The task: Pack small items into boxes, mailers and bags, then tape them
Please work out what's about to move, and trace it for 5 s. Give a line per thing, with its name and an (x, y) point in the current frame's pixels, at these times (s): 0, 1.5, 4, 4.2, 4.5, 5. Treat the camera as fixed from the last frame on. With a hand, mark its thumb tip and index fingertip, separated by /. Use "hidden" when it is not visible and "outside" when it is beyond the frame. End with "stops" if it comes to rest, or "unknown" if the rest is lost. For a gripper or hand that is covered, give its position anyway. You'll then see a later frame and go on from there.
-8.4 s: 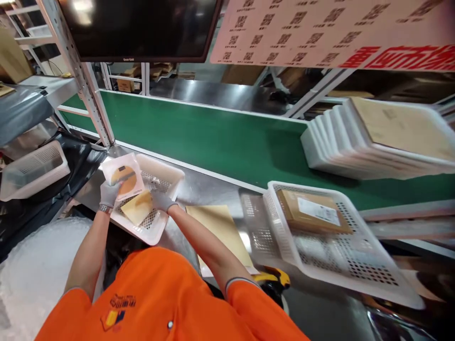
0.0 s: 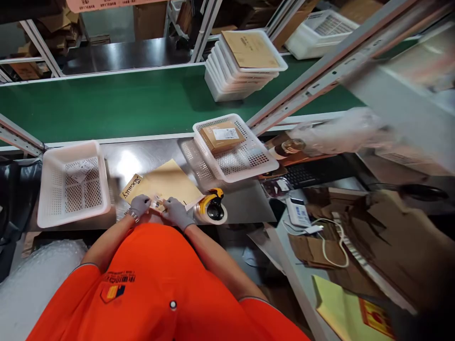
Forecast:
white packet with round tan item: (156, 206) (155, 219) hidden hidden hidden hidden
yellow Beauty bag: (142, 191) (150, 194) (159, 199) (161, 201) stops
left hand: (149, 201)/(150, 205) (142, 203)/(141, 212) (145, 198)/(144, 195) (144, 197)/(146, 199) (155, 198)/(158, 202) (156, 197)/(159, 200)
right hand: (162, 211)/(163, 203) (163, 207)/(169, 214) unknown

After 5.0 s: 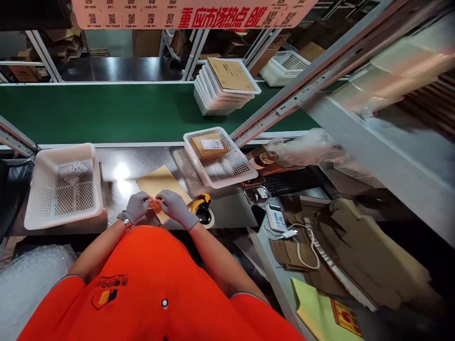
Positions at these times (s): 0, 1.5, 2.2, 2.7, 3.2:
tan padded mailer: (162, 188) (164, 180) (146, 185) (142, 191) (143, 194)
yellow Beauty bag: (154, 205) (180, 224) hidden hidden hidden
left hand: (148, 199)/(152, 202) (164, 196)/(162, 200) (152, 203)/(153, 203) (152, 214)/(154, 206) (143, 218)/(153, 204)
right hand: (157, 199)/(155, 201) (191, 221)/(189, 223) unknown

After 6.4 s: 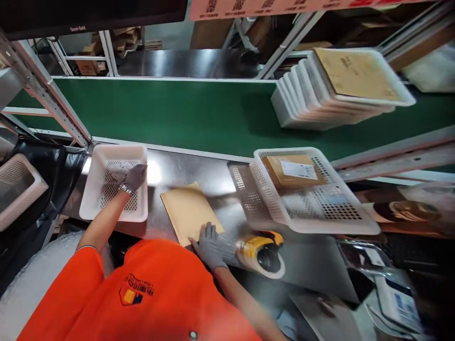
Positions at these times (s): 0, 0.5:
tan padded mailer: (191, 214) (203, 198)
right hand: (192, 237)/(205, 225) (185, 209)/(211, 210)

